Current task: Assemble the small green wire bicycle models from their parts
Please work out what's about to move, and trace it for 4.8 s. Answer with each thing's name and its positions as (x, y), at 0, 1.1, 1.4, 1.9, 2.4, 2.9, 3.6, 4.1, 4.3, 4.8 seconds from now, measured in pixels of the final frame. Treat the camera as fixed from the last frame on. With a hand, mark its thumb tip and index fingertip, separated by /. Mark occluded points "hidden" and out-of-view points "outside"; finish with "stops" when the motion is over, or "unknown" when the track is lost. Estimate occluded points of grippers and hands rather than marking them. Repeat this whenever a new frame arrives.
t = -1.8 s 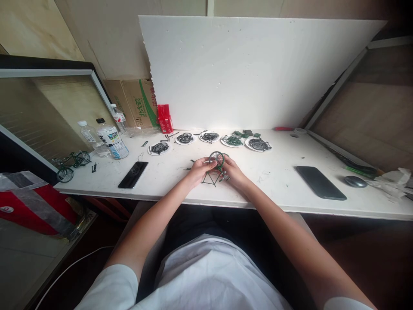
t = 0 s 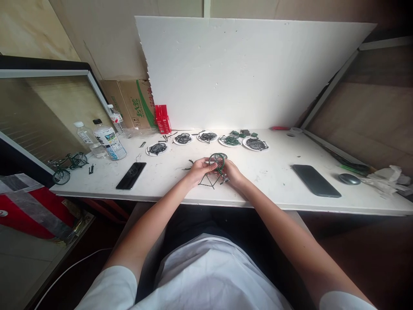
partly assembled green model bicycle: (214, 171) (215, 175) (215, 175) (210, 166) (195, 157) stops
left hand: (219, 164)/(217, 161) (220, 171)/(219, 167) (221, 171)/(221, 167) (214, 159)/(213, 159) (193, 150)/(191, 151) (194, 151)/(193, 150) stops
right hand: (217, 159)/(221, 166) (213, 161)/(218, 170) (213, 163)/(218, 171) (223, 150)/(225, 164) (233, 172)/(231, 173) (232, 173)/(231, 176) (234, 168)/(232, 168) (229, 166)/(230, 168) (229, 162)/(229, 164) (215, 175)/(213, 175)

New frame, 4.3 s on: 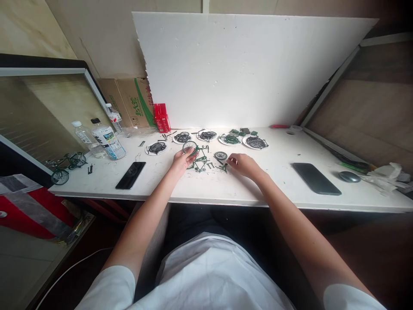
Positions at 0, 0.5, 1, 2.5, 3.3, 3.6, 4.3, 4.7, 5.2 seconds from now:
partly assembled green model bicycle: (196, 156) (197, 155) (197, 155) (204, 155) stops
left hand: (194, 148)/(192, 148) (194, 148)/(193, 147) (195, 148)/(193, 147) (205, 154)/(202, 152) (205, 154)/(203, 153) (206, 155)/(202, 153) (207, 155)/(204, 152) (209, 157)/(204, 153) (211, 160)/(206, 153)
right hand: (228, 161)/(229, 163) (215, 174)/(213, 174) (216, 164)/(215, 164) (211, 164)/(213, 168) stops

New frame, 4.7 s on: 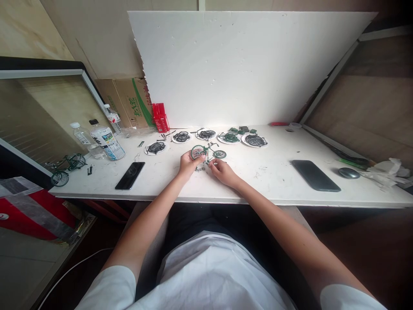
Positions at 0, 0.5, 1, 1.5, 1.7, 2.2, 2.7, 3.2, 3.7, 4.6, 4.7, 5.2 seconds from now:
left hand: (207, 156)/(203, 152) (209, 158)/(204, 152) (208, 158)/(204, 153) (204, 155)/(203, 153) (203, 155)/(201, 154) (201, 153)/(199, 155) (205, 155)/(203, 154) (206, 156)/(204, 154) (207, 158)/(207, 156) (210, 160)/(209, 158) (210, 160)/(210, 158) (203, 154)/(204, 152)
right hand: (210, 164)/(211, 167) (209, 164)/(211, 167) (205, 169)/(206, 170) (206, 169)/(202, 163) (207, 170)/(202, 163) (207, 170)/(201, 160) (206, 171)/(201, 163) (209, 164)/(206, 159) (209, 162)/(209, 162) (210, 163)/(210, 163) (210, 163)/(210, 163) (215, 160)/(214, 160)

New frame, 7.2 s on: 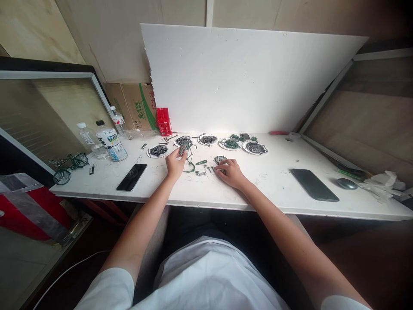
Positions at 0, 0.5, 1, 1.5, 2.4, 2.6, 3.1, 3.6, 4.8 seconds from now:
right hand: (217, 171)/(214, 169) (217, 171)/(214, 173) (216, 170)/(216, 172) (220, 169)/(216, 173) (226, 173)/(222, 168) (225, 175)/(222, 170) (223, 174)/(220, 171) stops

